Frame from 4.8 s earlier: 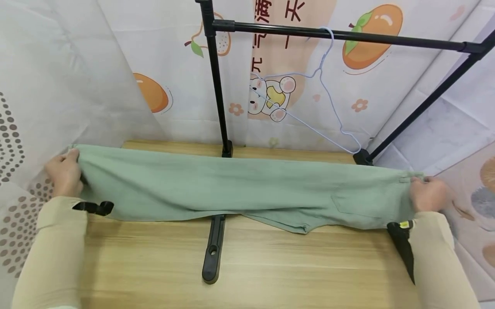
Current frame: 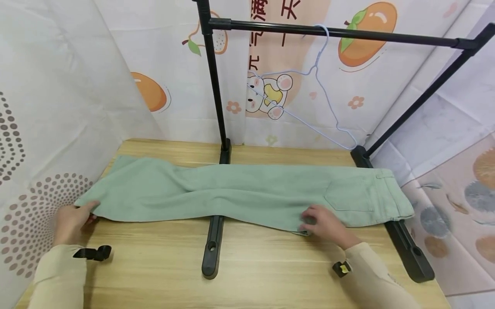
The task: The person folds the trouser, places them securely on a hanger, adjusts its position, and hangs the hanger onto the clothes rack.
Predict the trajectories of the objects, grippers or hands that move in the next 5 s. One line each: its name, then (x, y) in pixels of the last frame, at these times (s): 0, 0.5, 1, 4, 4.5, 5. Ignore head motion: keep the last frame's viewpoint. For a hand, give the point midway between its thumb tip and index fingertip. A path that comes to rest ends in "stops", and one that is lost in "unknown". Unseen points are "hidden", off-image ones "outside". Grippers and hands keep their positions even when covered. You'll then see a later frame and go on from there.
right hand: (302, 225) (299, 215) (300, 222) (256, 166) stops

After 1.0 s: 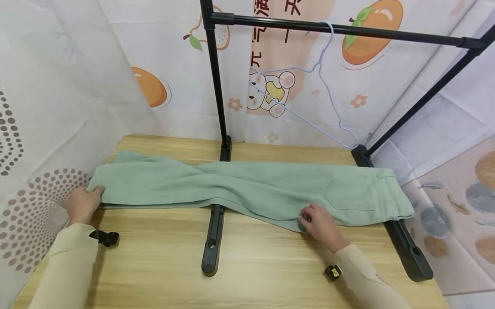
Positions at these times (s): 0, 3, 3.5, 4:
right hand: (300, 221) (257, 164) stops

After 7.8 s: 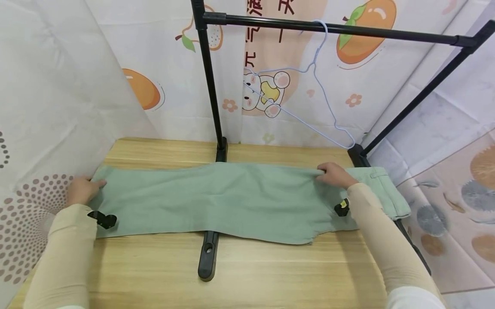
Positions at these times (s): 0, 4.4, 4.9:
light green trousers: (246, 200) (245, 216) (246, 216)
left hand: (88, 181) (86, 209) (149, 186)
right hand: (321, 176) (383, 203) (302, 195)

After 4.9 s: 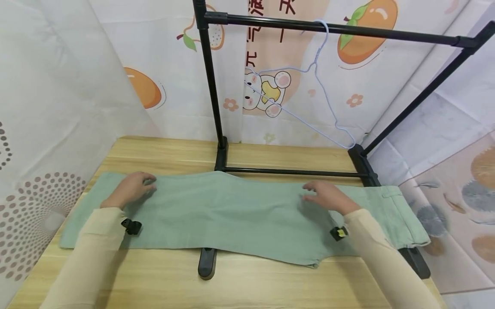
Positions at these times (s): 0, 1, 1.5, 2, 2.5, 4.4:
left hand: (150, 185) (175, 185) (169, 174) (179, 177) (198, 178) (165, 180)
right hand: (302, 194) (258, 188) (264, 178) (258, 187) (236, 252) (310, 216)

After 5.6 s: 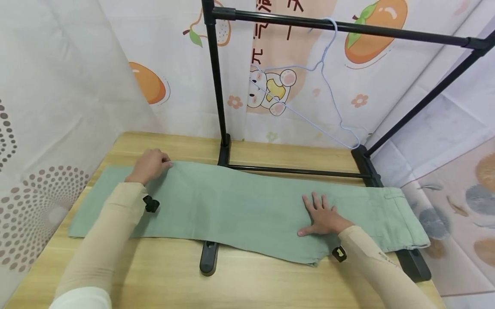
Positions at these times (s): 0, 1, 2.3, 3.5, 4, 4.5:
left hand: (167, 169) (120, 172) (172, 197) (156, 197) stops

